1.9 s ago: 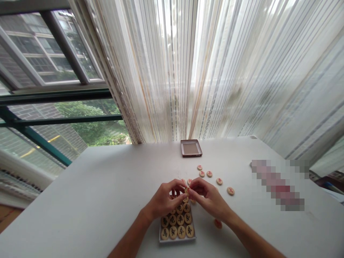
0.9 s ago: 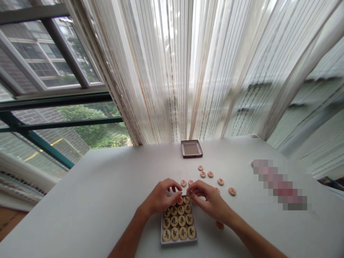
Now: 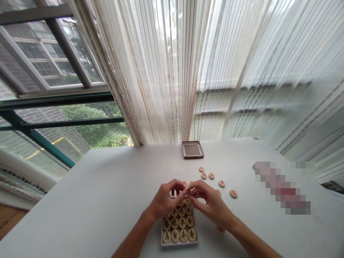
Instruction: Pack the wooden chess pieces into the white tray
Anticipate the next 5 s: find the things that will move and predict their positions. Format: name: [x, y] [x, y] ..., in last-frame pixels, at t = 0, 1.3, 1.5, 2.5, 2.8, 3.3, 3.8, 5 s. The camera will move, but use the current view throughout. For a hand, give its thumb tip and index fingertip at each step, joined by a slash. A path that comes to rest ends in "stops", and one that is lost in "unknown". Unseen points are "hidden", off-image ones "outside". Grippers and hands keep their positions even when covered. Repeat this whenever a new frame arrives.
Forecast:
round wooden chess piece with red character: [187, 191] [189, 192] [188, 194] [188, 193] [190, 190] [189, 195] [188, 195] [188, 201]
left hand: [186, 192]/[186, 190] [181, 188]/[182, 190] [185, 193]/[185, 190] [187, 193]/[186, 193] [183, 195]/[185, 191] [181, 193]/[184, 192] [188, 203]/[188, 196] [185, 200]/[185, 196]
right hand: [189, 197]/[188, 191] [193, 198]/[190, 196] [191, 199]/[189, 198] [190, 198]/[187, 195] [192, 193]/[190, 192] [190, 195]/[190, 195] [188, 195]/[190, 198] [194, 199]/[193, 202]

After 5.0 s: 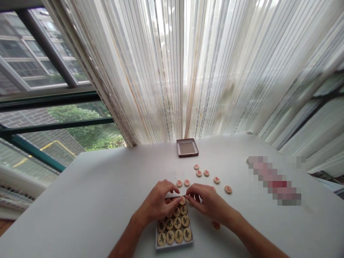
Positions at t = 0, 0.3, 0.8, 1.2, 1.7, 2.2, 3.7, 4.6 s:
left hand: [180, 200]/[179, 196] [173, 197]/[174, 195] [168, 214]/[169, 199] [167, 215]/[167, 200] [166, 215]/[166, 200] [165, 216]/[165, 201] [174, 199]/[173, 196] [177, 195]/[176, 197]
right hand: [188, 198]/[188, 201] [197, 182]/[200, 188] [192, 192]/[190, 189] [177, 205]/[178, 201] [177, 207]/[178, 201] [178, 208]/[178, 200] [183, 198]/[182, 195] [229, 191]/[227, 190]

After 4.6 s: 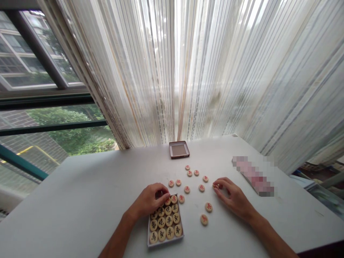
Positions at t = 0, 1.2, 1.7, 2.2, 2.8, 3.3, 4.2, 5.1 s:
round wooden chess piece with red character: [217, 186] [173, 185] [166, 182] [161, 191] [154, 204] [153, 215] stops
left hand: [170, 194]/[169, 196] [172, 187]/[173, 183] [166, 182]/[166, 180] [162, 192]/[163, 190] [156, 205]/[155, 201] [157, 217]/[159, 212] [160, 213]/[161, 197] [168, 200]/[166, 197]
right hand: [217, 188]/[215, 187] [176, 190]/[176, 187] [191, 177]/[189, 175] [186, 182]/[184, 182] [193, 173]/[192, 173] [193, 174]/[191, 173] [191, 176]/[189, 177] [190, 178]/[188, 180]

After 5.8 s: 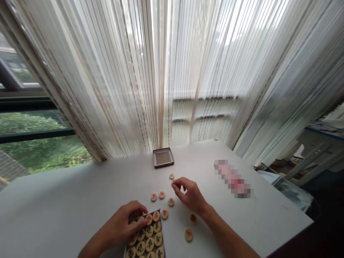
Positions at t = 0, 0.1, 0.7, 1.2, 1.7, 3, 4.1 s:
round wooden chess piece with red character: [165, 214] [165, 214] [165, 214] [165, 214] [165, 214] [167, 214] [158, 207]
left hand: [148, 219]/[148, 215] [148, 220]/[147, 216] [148, 215]/[147, 216] [138, 236]/[141, 216] [136, 238]/[141, 217] [138, 224]/[140, 216] [146, 227]/[146, 211]
right hand: [175, 186]/[173, 187] [175, 188]/[173, 189] [184, 177]/[181, 178] [186, 175]/[185, 175] [184, 177]/[183, 176] [169, 225]/[166, 224] [159, 215]/[153, 213]

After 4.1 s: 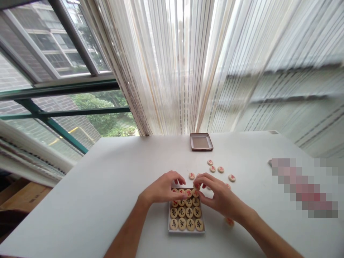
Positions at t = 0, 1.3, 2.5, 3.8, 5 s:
round wooden chess piece with red character: [196, 185] [195, 183] [199, 178] [189, 192] [195, 182]
left hand: [186, 197]/[185, 185] [197, 187]/[196, 183] [176, 208]/[172, 187] [183, 197]/[184, 188] [196, 183]/[194, 182]
right hand: [200, 193]/[194, 188] [198, 191]/[196, 184] [202, 181]/[200, 179] [192, 194]/[189, 191] [196, 190]/[194, 185]

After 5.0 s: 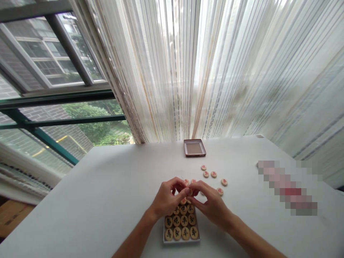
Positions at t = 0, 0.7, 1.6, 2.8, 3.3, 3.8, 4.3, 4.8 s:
round wooden chess piece with red character: [190, 188] [192, 187] [193, 186] [192, 189] [189, 198] [181, 210] [188, 199] [204, 176]
left hand: [190, 190]/[188, 189] [182, 191]/[183, 188] [186, 191]/[187, 187] [176, 199]/[176, 189] [171, 209]/[172, 195] [171, 209]/[173, 196] [176, 190]/[176, 189] [181, 197]/[181, 195]
right hand: [190, 196]/[188, 192] [194, 188]/[192, 186] [194, 188]/[193, 184] [193, 190]/[193, 189] [188, 201]/[187, 200] [182, 214]/[179, 214] [189, 198]/[189, 198] [206, 175]/[206, 175]

